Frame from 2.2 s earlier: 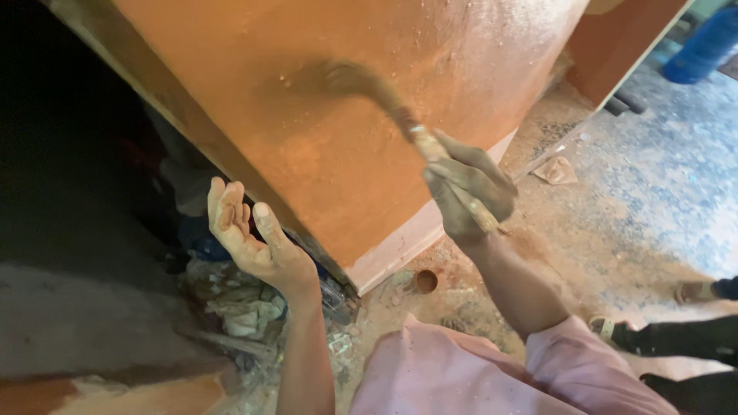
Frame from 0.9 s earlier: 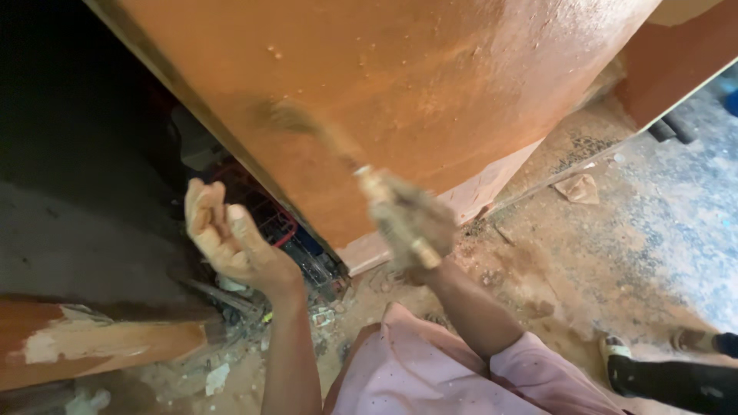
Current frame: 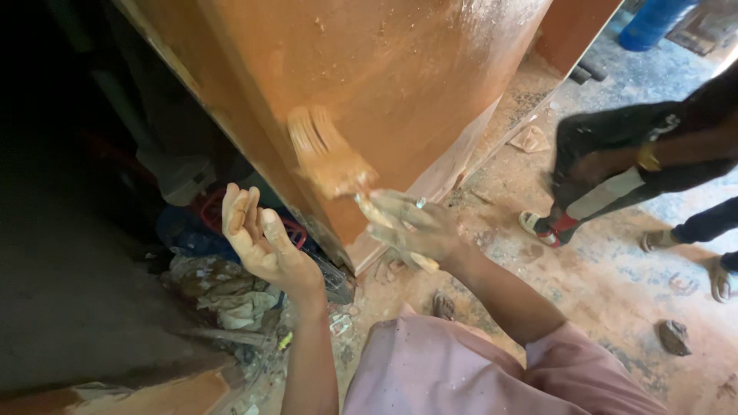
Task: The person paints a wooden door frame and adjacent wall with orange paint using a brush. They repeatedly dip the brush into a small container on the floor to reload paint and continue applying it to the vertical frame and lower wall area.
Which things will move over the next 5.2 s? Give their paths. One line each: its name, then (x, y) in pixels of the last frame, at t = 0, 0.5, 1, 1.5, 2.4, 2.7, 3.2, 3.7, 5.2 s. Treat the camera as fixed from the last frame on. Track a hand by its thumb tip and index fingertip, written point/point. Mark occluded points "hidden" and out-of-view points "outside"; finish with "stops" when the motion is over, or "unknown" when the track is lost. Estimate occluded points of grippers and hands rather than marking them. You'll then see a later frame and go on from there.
wide paintbrush with wooden handle: (352, 184) (361, 145) (408, 134) (392, 164) (464, 111) (354, 202) (450, 124) (478, 109) (459, 144)
left hand: (265, 213)/(246, 197) (286, 205)/(267, 189) (293, 205)/(274, 190) (328, 195)/(302, 189) (343, 193)/(320, 187) (314, 212)/(293, 207) (342, 210)/(320, 203) (366, 190)/(348, 185) (355, 217)/(328, 215)
right hand: (389, 232)/(371, 224) (399, 198)/(393, 201) (430, 178)/(434, 173) (426, 199)/(428, 177) (464, 165)/(487, 135) (375, 257)/(373, 228) (440, 172)/(458, 151) (478, 152)/(493, 135) (457, 180)/(463, 175)

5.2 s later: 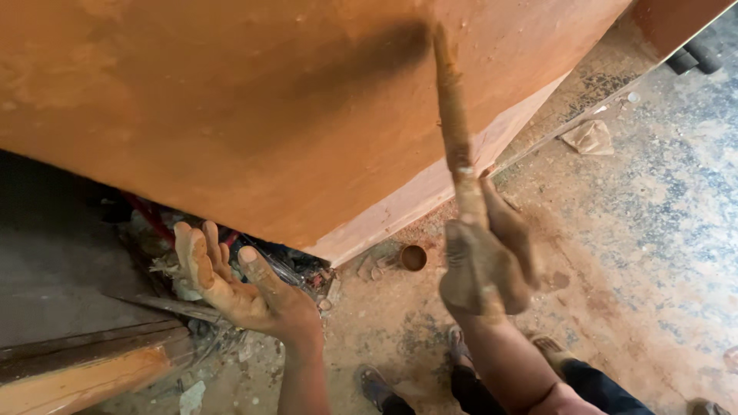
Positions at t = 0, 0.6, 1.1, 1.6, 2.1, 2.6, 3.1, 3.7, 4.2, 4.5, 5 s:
wide paintbrush with wooden handle: (459, 159) (397, 184) (207, 280) (211, 272) (388, 198) (411, 171) (236, 187) (345, 104) (482, 2) outside outside
left hand: (250, 252)/(206, 241) (200, 280)/(157, 272) (198, 289)/(156, 277) (149, 291)/(101, 268) (184, 292)/(131, 276) (169, 346)/(104, 322) outside (148, 183)/(77, 134) (326, 116)/(248, 91) (349, 54)/(259, 15) outside
right hand: (438, 229)/(452, 223) (417, 257)/(429, 256) (261, 341)/(255, 336) (244, 340)/(221, 335) (354, 258)/(360, 250) (421, 230)/(424, 221) (290, 261)/(277, 266) (423, 197)/(432, 184) (507, 119)/(511, 103) (633, 21)/(650, 8) (543, 101)/(591, 49)

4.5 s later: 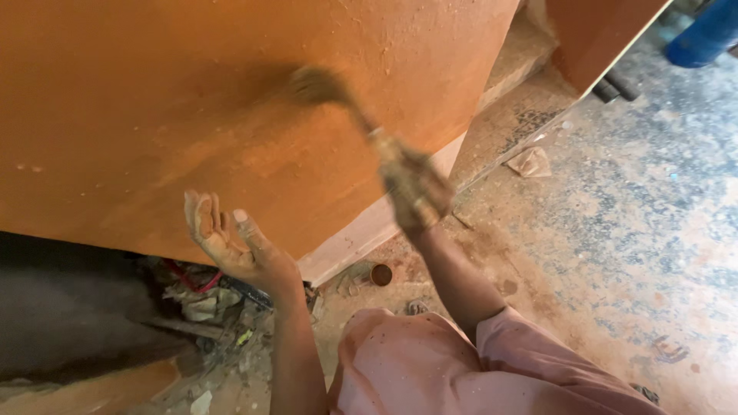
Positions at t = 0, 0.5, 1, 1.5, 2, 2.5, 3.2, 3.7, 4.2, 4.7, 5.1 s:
wide paintbrush with wooden handle: (366, 124) (283, 178) (380, 81) (490, 14) (344, 77) (318, 88) (336, 129) (487, 37) (433, 64) (313, 173) (394, 66)
left hand: (238, 214)/(207, 198) (237, 182)/(203, 165) (257, 171)/(221, 156) (314, 139)/(275, 129) (308, 138)/(261, 127) (280, 149)/(241, 136) (284, 156)/(250, 142) (325, 136)/(283, 125) (314, 155)/(275, 149) (274, 183)/(239, 178) (244, 195)/(212, 184)
right hand: (389, 166)/(393, 162) (317, 222)/(318, 211) (390, 128)/(388, 129) (489, 65)/(497, 57) (395, 124)/(396, 105) (348, 152)/(343, 141) (358, 172)/(355, 170) (486, 97)/(487, 91) (453, 112)/(459, 108) (344, 205)/(340, 199) (399, 127)/(402, 122)

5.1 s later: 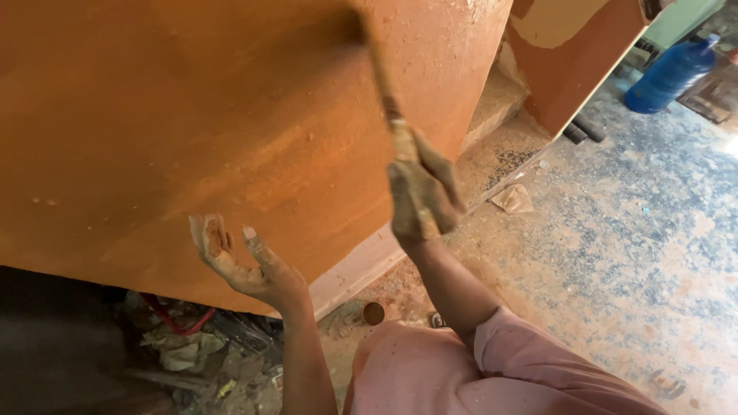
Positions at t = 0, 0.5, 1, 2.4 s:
wide paintbrush with wooden handle: (392, 110) (333, 105) (295, 145) (480, 8)
left hand: (247, 229)/(214, 218) (242, 222)/(209, 207) (288, 184)/(253, 168) (391, 121)/(359, 106)
right hand: (398, 163)/(400, 158) (363, 160)/(368, 152) (347, 197)/(344, 194) (490, 59)/(495, 54)

